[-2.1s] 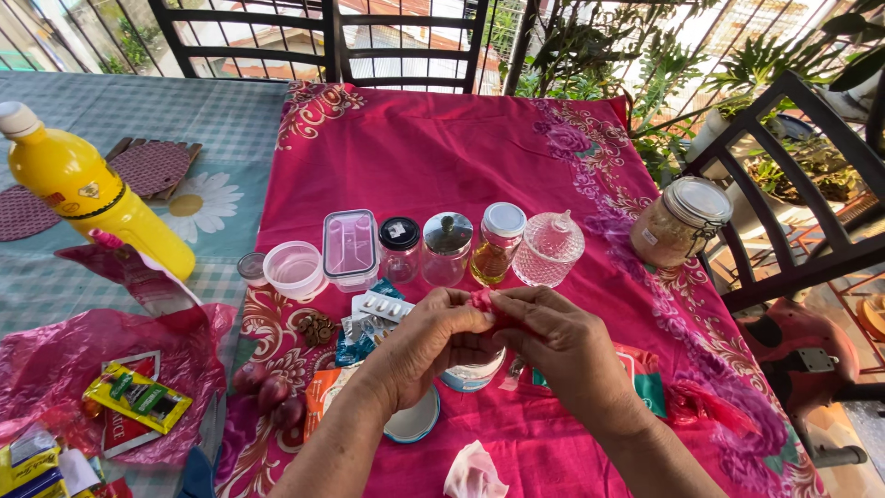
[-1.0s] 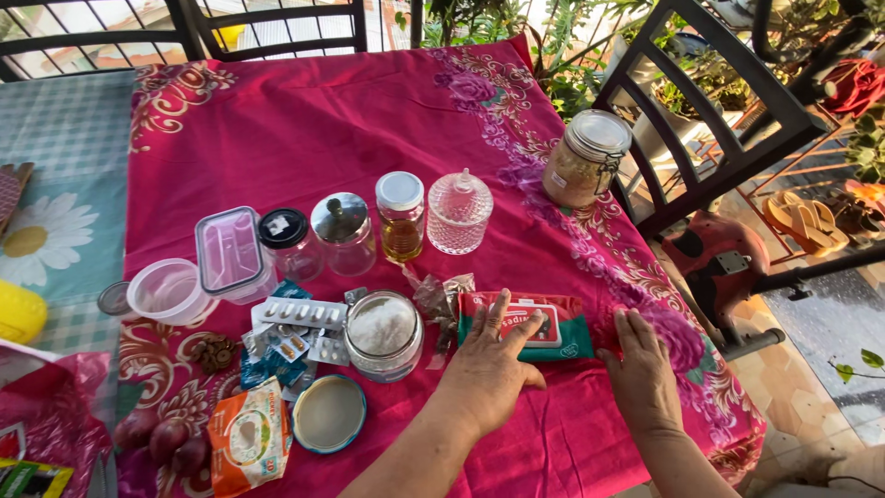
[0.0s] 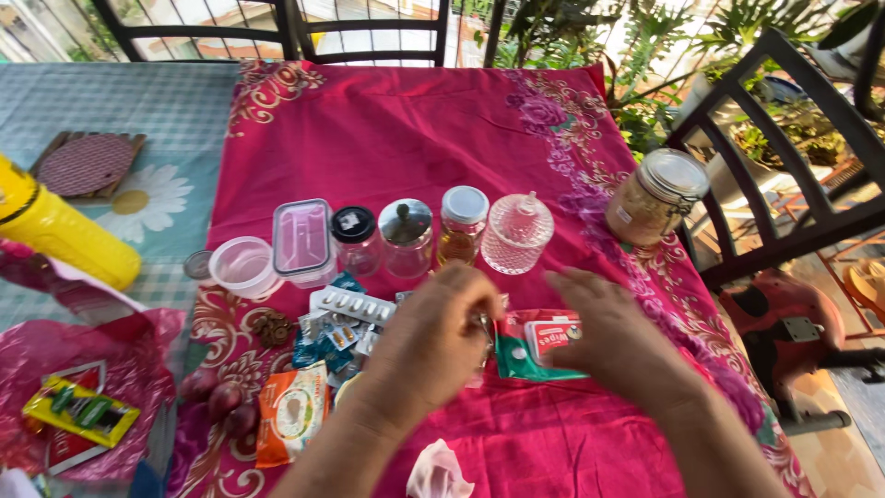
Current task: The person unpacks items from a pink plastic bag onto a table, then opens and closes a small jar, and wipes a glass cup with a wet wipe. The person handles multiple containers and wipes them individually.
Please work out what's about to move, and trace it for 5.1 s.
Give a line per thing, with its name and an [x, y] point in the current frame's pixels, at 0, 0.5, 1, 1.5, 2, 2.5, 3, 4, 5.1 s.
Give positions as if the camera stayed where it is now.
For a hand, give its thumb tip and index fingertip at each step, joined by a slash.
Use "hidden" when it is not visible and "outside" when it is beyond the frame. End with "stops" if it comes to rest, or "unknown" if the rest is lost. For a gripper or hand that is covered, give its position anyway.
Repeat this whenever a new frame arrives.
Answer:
glass jar of white powder: [424, 343] [412, 341] [404, 353] [421, 342] [397, 357] [412, 355] [423, 349] [396, 368] [396, 368]
blue spread jar lid: [347, 390] [347, 390] [347, 390] [347, 390] [347, 390] [347, 390] [347, 390] [353, 353] [415, 342]
left hand: [477, 331]/[487, 318] [372, 442]/[356, 371] [392, 447]/[355, 354] [455, 371]/[392, 299] [338, 334]/[384, 312] [357, 324]/[398, 307] [377, 320]/[412, 306] [374, 373]/[333, 336] [394, 326]/[399, 311]
right hand: [541, 362]/[547, 264] [404, 374]/[415, 284] [396, 383]/[406, 299] [466, 289]/[435, 290] [421, 332]/[407, 312] [445, 314]/[419, 308] [465, 314]/[440, 308] [394, 330]/[388, 270] [426, 388]/[404, 302]

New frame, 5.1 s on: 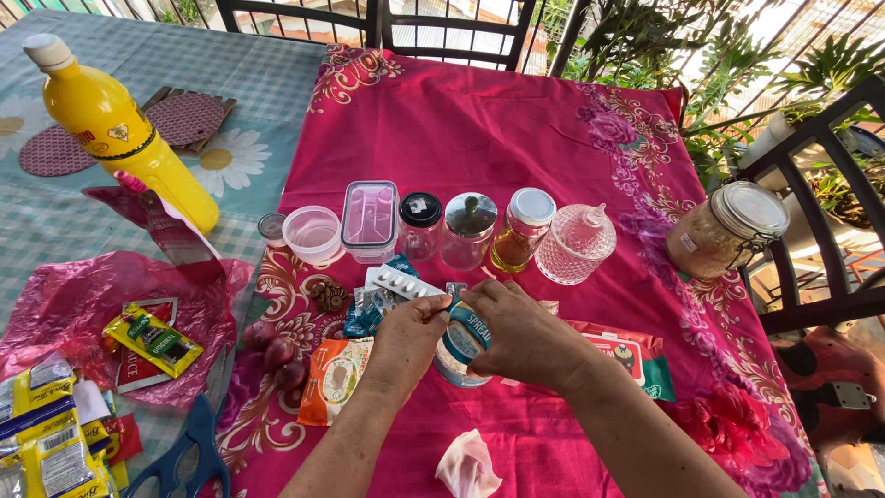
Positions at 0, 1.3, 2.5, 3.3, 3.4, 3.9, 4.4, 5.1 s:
glass jar of white powder: [462, 354] [456, 369] [451, 356] [447, 362] [444, 367] [442, 363] [461, 348] [475, 333]
blue spread jar lid: [467, 331] [458, 363] [447, 349] [443, 356] [440, 360] [437, 353] [468, 320] [477, 316]
left hand: [448, 312]/[452, 299] [470, 390]/[458, 314] [471, 386]/[455, 308] [469, 389]/[453, 307] [469, 389]/[456, 305] [466, 388]/[454, 304] [494, 407]/[430, 306] [501, 378]/[469, 285]
right hand: [476, 375]/[462, 291] [497, 383]/[425, 320] [496, 382]/[427, 306] [484, 391]/[430, 306] [476, 389]/[436, 299] [461, 378]/[447, 296] [484, 348]/[480, 281] [511, 369]/[463, 278]

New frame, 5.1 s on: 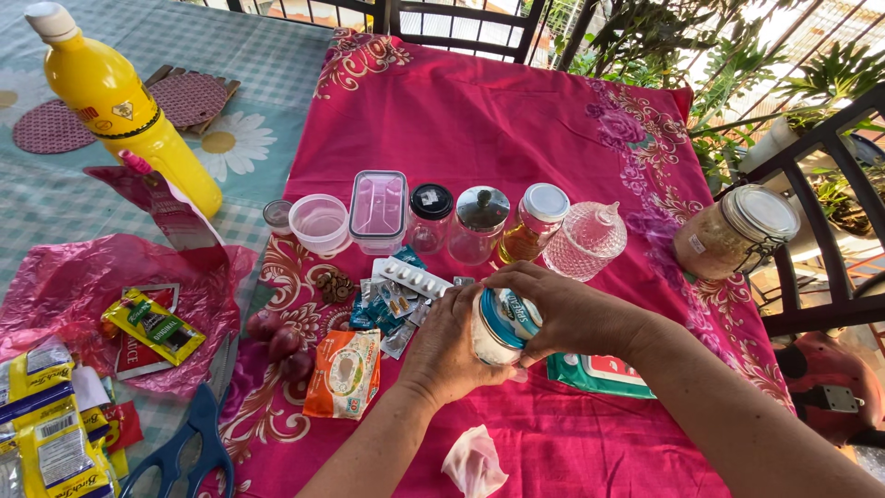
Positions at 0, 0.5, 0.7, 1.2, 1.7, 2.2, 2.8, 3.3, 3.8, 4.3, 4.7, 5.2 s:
glass jar of white powder: [498, 332] [488, 334] [473, 336] [469, 336] [463, 331] [488, 336] [468, 340] [470, 337] [484, 337] [502, 365] [494, 336] [485, 318]
blue spread jar lid: [510, 317] [495, 319] [480, 322] [472, 326] [464, 320] [494, 329] [473, 326] [480, 326] [488, 327] [501, 329] [503, 307] [486, 298]
crumpled white wet wipe: [474, 462] [474, 462] [474, 462] [474, 462] [474, 462] [469, 431] [499, 301] [493, 329] [523, 343] [533, 363] [475, 381] [473, 385]
left hand: [512, 376]/[482, 282] [503, 377]/[473, 284] [497, 382]/[468, 291] [489, 382]/[463, 294] [491, 380]/[459, 288] [498, 385]/[479, 275] [483, 376]/[464, 288] [479, 369]/[464, 293] [491, 381]/[470, 272] [524, 398]/[489, 282] [508, 368]/[494, 254] [496, 361]/[478, 245]
right hand: [525, 368]/[478, 274] [520, 368]/[448, 289] [482, 377]/[457, 279] [458, 373]/[441, 304] [441, 346]/[443, 286] [448, 488]/[435, 466] [476, 355]/[483, 307] [482, 389]/[482, 326] [540, 365]/[515, 334] [539, 277]/[477, 307] [531, 337]/[477, 349] [521, 343]/[474, 345]

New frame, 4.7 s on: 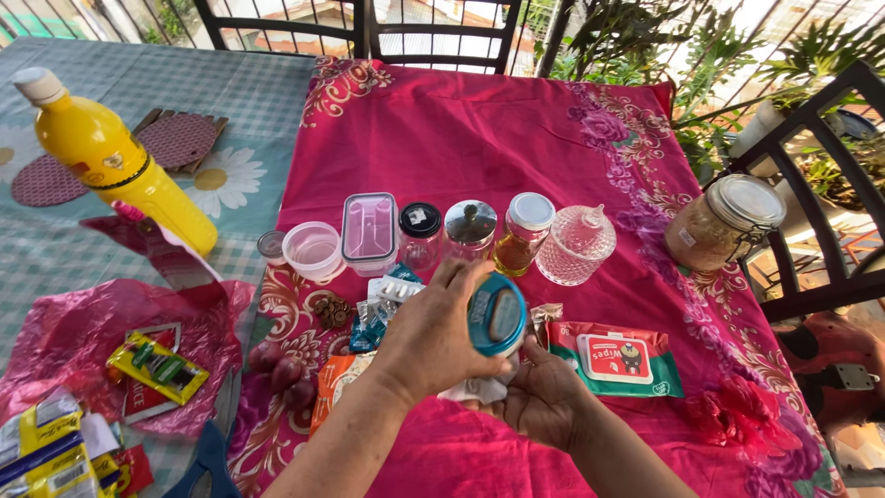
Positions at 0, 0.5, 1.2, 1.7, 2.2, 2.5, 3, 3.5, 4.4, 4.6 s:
glass jar of white powder: [491, 343] [480, 327] [531, 346] [652, 321] [676, 272] [651, 255] [648, 246] [661, 239] stops
blue spread jar lid: [495, 314] [477, 307] [535, 322] [685, 298] [704, 251] [673, 238] [669, 225] [681, 213] stops
crumpled white wet wipe: [478, 389] [476, 393] [516, 430] stops
left hand: [505, 374]/[482, 263] [492, 368]/[465, 256] [541, 393]/[534, 261] [688, 352]/[660, 243] [693, 256]/[697, 200] [677, 211]/[673, 186] [672, 202]/[666, 176] [679, 255]/[672, 181] [667, 244]/[663, 190] [668, 251]/[670, 178]
right hand: [530, 340]/[478, 357] [520, 347]/[474, 353] [518, 405]/[554, 296] [624, 362]/[684, 298] [650, 282]/[710, 263] [631, 257]/[694, 236] [624, 248]/[688, 227] [755, 239]/[826, 208] [725, 232]/[723, 170] [723, 234]/[722, 172]

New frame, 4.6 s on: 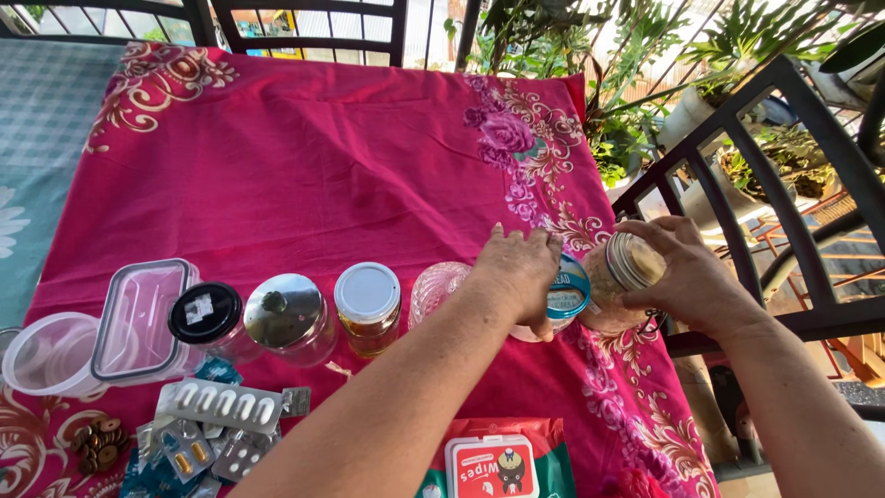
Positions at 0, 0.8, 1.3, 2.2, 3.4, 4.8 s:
glass jar of white powder: [549, 304] [526, 307] [525, 309] [547, 298] stops
blue spread jar lid: [563, 288] [537, 285] [537, 288] [557, 291] stops
textured crystal glass cup: [442, 303] [442, 303] [442, 303] [449, 313] [355, 474] outside
crystal glass lid with knob: [442, 286] hidden hidden [448, 296] [346, 476] outside
clip-top jar of brown sugar: [621, 281] [638, 275] stops
left hand: [547, 342]/[553, 234] [506, 283]/[510, 213] [486, 290]/[494, 215] [444, 363]/[408, 308] outside/[287, 494] outside
right hand: [617, 309]/[617, 224] [540, 350]/[503, 272] [545, 358]/[507, 287] [495, 268]/[474, 269] outside/[340, 461] outside/[262, 497]

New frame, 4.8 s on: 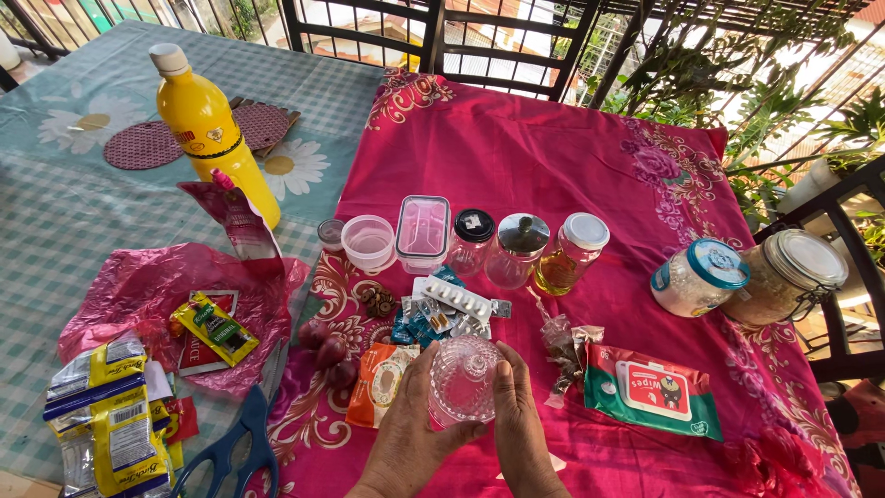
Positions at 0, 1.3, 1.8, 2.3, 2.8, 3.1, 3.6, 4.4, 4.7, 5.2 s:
textured crystal glass cup: [463, 389] [455, 387] [461, 390] [469, 384] [471, 380] [470, 379] [472, 381] [474, 389] [480, 400] [482, 397]
crystal glass lid with knob: [469, 372] [462, 371] [470, 372] [488, 353] [558, 394] [558, 445] [550, 454] [548, 453] [569, 450] [576, 447]
left hand: [486, 429]/[432, 339] [484, 425]/[433, 342] [489, 437]/[434, 336] [485, 432]/[444, 322] [487, 434]/[448, 327] [488, 431]/[447, 324] [484, 432]/[451, 323] [488, 446]/[455, 338] [490, 460]/[466, 349] [490, 457]/[466, 351]
right hand: [508, 365]/[498, 345] [458, 393]/[462, 346] [469, 376]/[467, 356] [508, 337]/[508, 325] [581, 376]/[573, 371] [563, 434]/[564, 419] [553, 456]/[550, 431] [564, 448]/[556, 436] [586, 443]/[574, 434] [594, 439]/[583, 431]

